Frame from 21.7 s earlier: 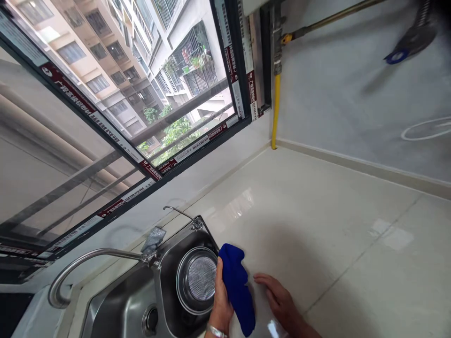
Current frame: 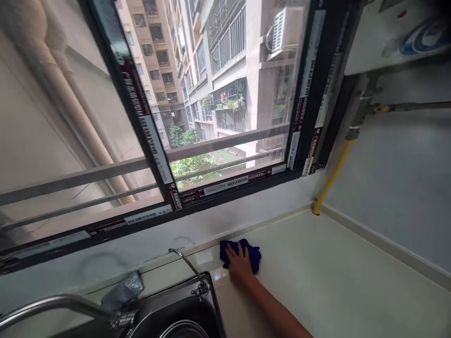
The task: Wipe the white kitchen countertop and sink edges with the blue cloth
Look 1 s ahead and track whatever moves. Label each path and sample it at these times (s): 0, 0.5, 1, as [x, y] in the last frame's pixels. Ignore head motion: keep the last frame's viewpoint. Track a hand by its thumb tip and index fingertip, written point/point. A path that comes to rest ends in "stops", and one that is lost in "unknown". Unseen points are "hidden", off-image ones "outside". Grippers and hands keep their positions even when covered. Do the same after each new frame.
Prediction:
blue cloth: [241, 254] [232, 290] outside
right hand: [231, 265]/[226, 249] [229, 311]/[214, 288] outside

